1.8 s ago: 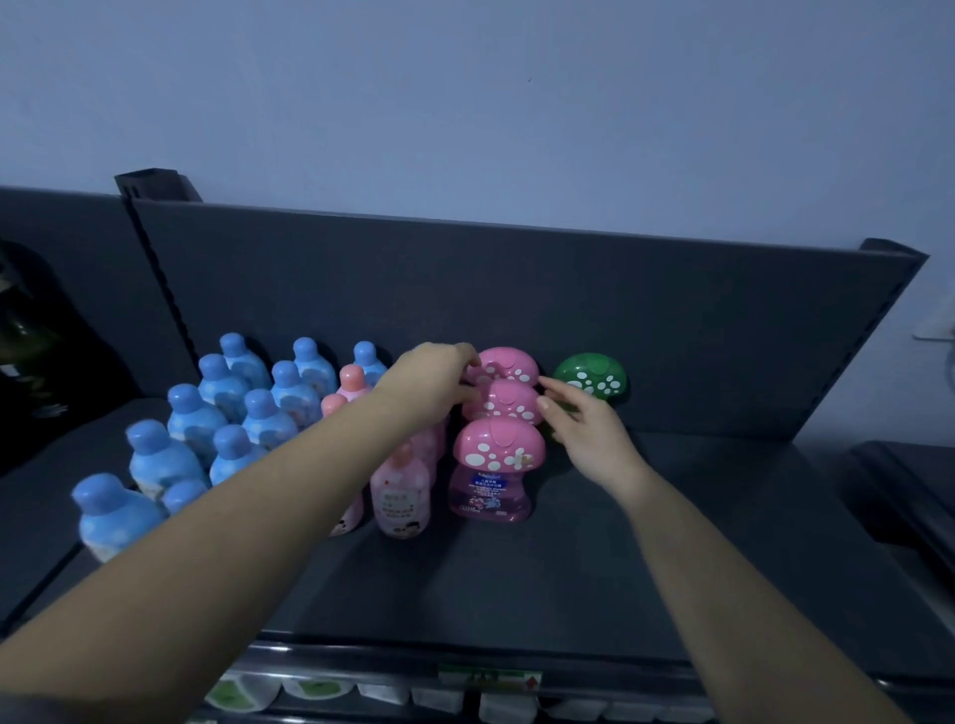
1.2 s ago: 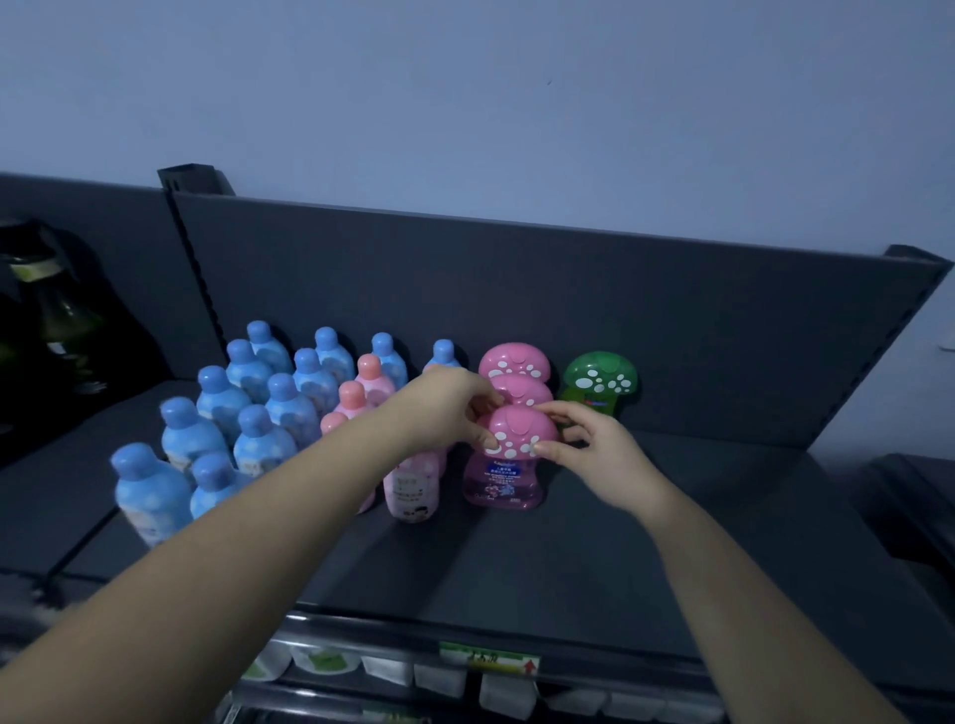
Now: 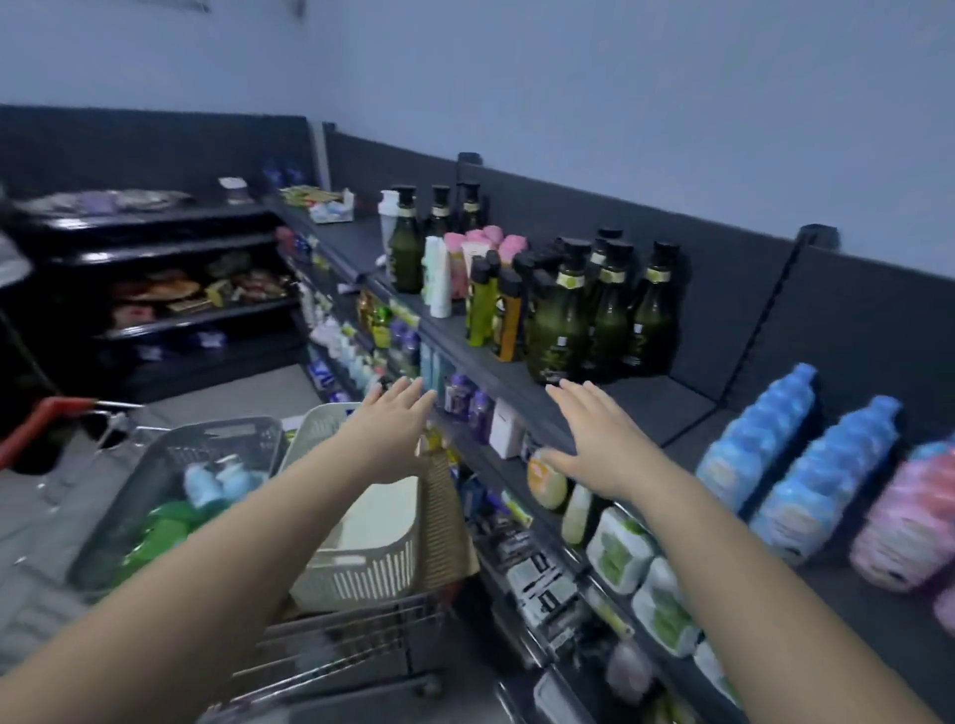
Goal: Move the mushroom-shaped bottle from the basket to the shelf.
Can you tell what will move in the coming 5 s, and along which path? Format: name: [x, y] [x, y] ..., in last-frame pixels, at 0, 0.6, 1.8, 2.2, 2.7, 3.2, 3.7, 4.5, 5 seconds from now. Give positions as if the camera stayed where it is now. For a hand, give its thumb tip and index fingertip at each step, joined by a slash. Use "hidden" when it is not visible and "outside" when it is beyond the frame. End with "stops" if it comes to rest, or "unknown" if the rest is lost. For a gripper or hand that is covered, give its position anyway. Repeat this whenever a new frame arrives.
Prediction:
green mushroom-shaped bottle: [154, 543] [154, 543] [154, 543] [154, 543] [178, 530] [142, 466] [155, 454] [268, 433] [468, 489]
green mushroom-shaped bottle: [187, 518] [187, 518] [187, 518] [187, 518] [210, 523] [170, 454] [180, 431] [318, 436] [542, 531]
left hand: [440, 459]/[435, 381] [225, 507]/[203, 439] [181, 548]/[173, 506] [188, 546]/[166, 503] [189, 537]/[166, 499] [107, 463]/[156, 452] [132, 440]/[179, 444] [258, 426]/[282, 412] [462, 435]/[493, 470]
right hand: [538, 447]/[548, 379] [314, 463]/[300, 410] [196, 546]/[200, 524] [183, 558]/[219, 521] [200, 550]/[249, 515] [192, 452]/[205, 449] [200, 425]/[194, 448] [315, 428]/[339, 439] [545, 507]/[562, 522]

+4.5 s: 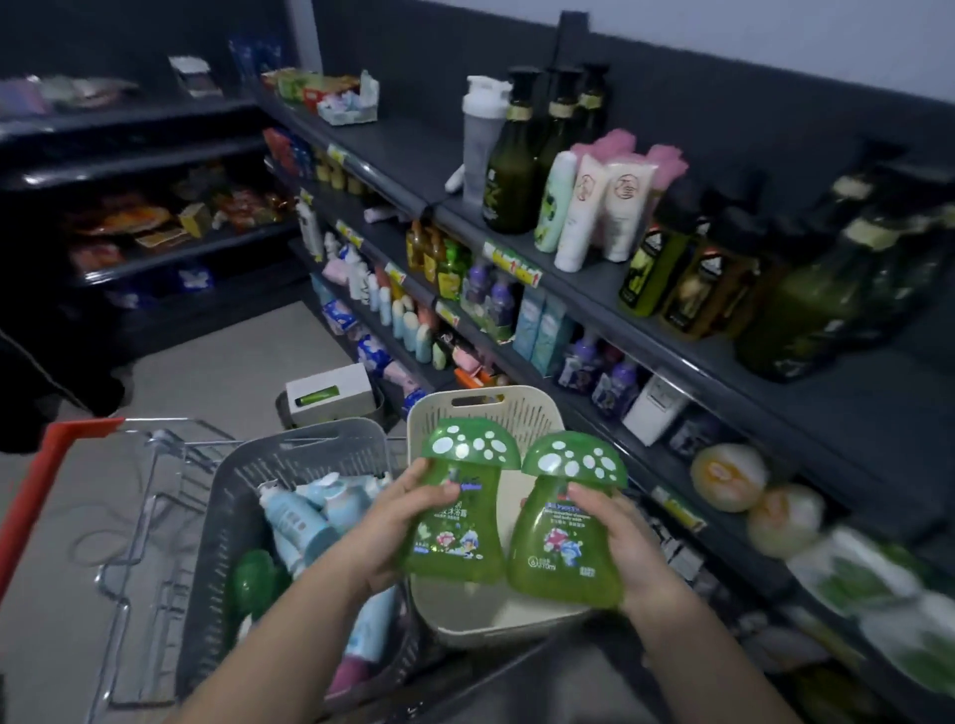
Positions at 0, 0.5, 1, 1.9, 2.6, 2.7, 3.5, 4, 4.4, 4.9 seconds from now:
green mushroom-shaped bottle: [460, 500] [948, 656] outside outside outside outside outside outside hidden outside
green mushroom-shaped bottle: [567, 519] outside outside outside hidden hidden outside outside outside outside
left hand: [464, 504]/[464, 460] [870, 542]/[899, 584] outside outside outside outside outside outside outside outside
right hand: [551, 500]/[549, 490] outside outside outside unknown

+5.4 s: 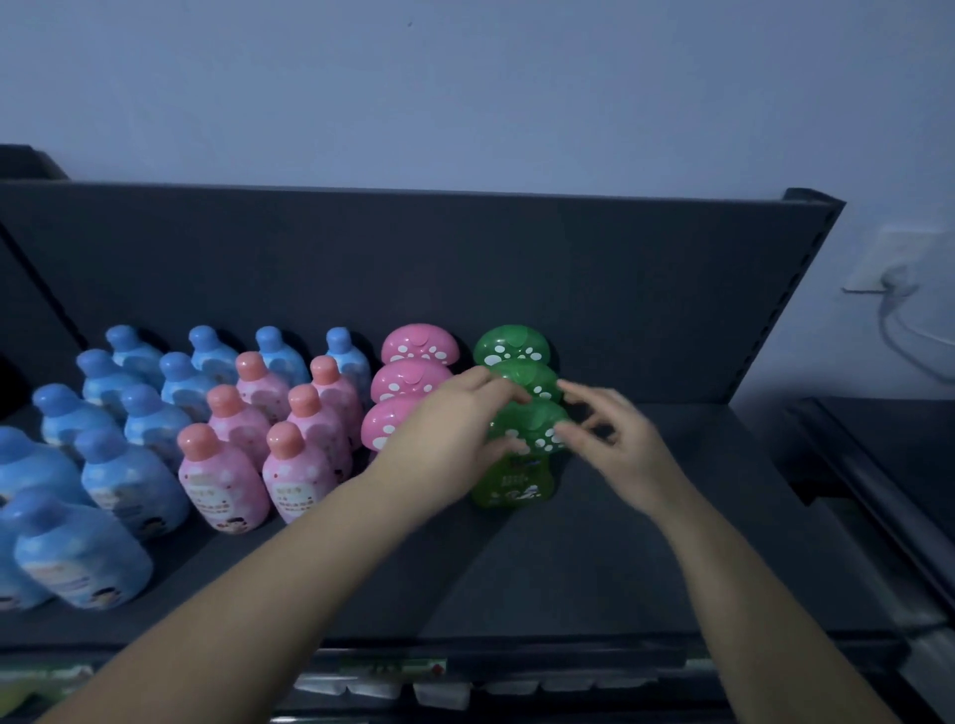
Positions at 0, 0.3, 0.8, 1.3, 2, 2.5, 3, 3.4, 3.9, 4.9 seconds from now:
left hand: [521, 442]/[524, 397] [527, 434]/[535, 381] [519, 437]/[526, 385] [509, 428]/[526, 375] [57, 571]/[100, 436] unknown
right hand: [554, 427]/[557, 385] [540, 392]/[530, 351] [536, 388]/[524, 354] [534, 434]/[531, 388] [253, 493]/[213, 398] outside unknown

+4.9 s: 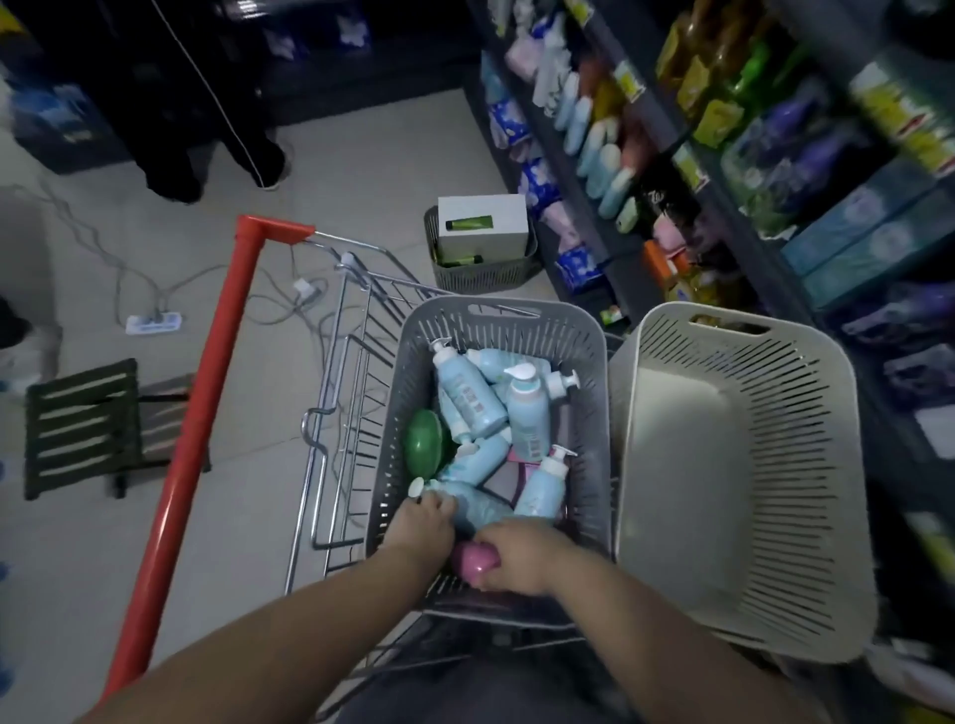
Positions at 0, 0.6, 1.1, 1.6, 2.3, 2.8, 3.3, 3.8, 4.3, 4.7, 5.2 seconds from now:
green mushroom-shaped bottle: hidden [435, 546] [462, 480] [489, 470] [476, 485] [522, 453] [485, 462] [571, 477] outside outside hidden
pink mushroom-shaped bottle: [477, 563] [497, 537] [564, 404] [632, 474] [552, 511] [524, 518] [521, 519] [726, 560] outside hidden hidden
left hand: [441, 516]/[443, 493] [442, 555]/[461, 510] [459, 414]/[449, 411] [507, 399]/[487, 401] [510, 485]/[482, 468] [509, 494]/[518, 429] [498, 490]/[488, 438] [571, 515]/[562, 397] outside outside unknown
right hand: [474, 588]/[485, 554] [495, 537]/[486, 501] [651, 374]/[614, 373] [728, 387]/[668, 407] [574, 435]/[568, 484] [532, 464]/[538, 453] [506, 542]/[524, 480] [740, 559]/[790, 499] outside unknown

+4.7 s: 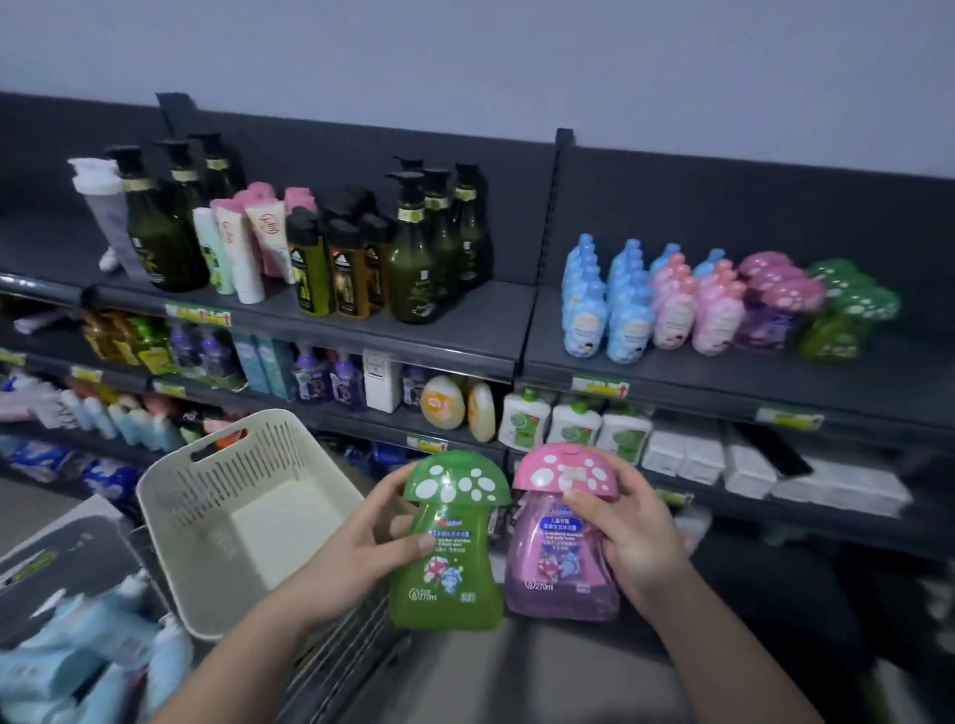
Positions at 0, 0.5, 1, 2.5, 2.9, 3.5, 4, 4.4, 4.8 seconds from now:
green mushroom-shaped bottle: [451, 540] [636, 463] [725, 376] [935, 282] [910, 319] [892, 333] [901, 332] stops
pink mushroom-shaped bottle: [563, 531] [748, 487] [832, 398] [893, 328] [871, 339] [828, 330] [825, 331] [829, 325] [832, 327]
left hand: [433, 544]/[433, 474] [624, 463]/[608, 409] [705, 381]/[711, 340] [882, 317]/[863, 302] [881, 326]/[863, 313] [834, 329]/[816, 308] [826, 328]/[812, 303] [824, 332]/[818, 297] [816, 337]/[825, 297]
right hand: [565, 508]/[575, 457] [752, 473]/[763, 432] [855, 379]/[859, 372] [924, 301]/[886, 289] [897, 310]/[894, 290] [894, 337]/[902, 311] [881, 344]/[901, 314] [898, 345]/[906, 310] [897, 342]/[909, 306]

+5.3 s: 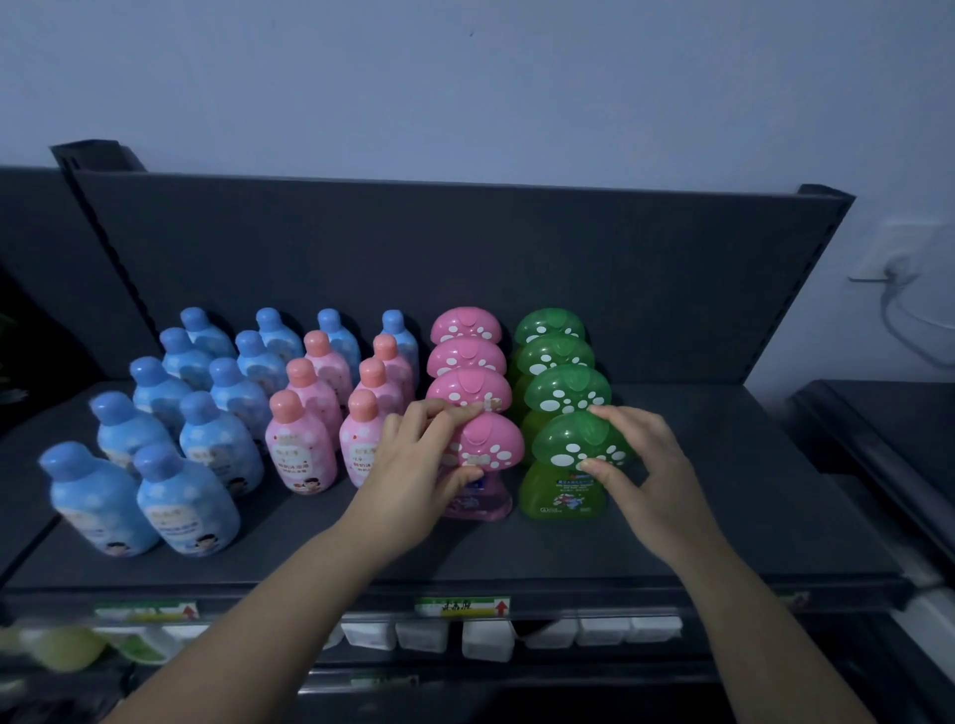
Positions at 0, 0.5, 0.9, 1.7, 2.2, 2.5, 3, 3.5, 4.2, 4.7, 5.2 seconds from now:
green mushroom-shaped bottle: [570, 464] [571, 464] [573, 466] [578, 469] [554, 500] [554, 500] hidden hidden hidden hidden hidden
pink mushroom-shaped bottle: [479, 466] [477, 466] [478, 466] [482, 470] [453, 480] [453, 480] hidden hidden hidden hidden hidden
left hand: [477, 468]/[474, 402] [476, 467]/[475, 403] [472, 467]/[472, 405] [476, 468]/[470, 398] [311, 488]/[295, 391] outside unknown
right hand: [586, 464]/[588, 409] [584, 461]/[587, 409] [582, 461]/[586, 409] [581, 461]/[585, 407] [439, 441]/[444, 353] [205, 513]/[199, 399] outside unknown

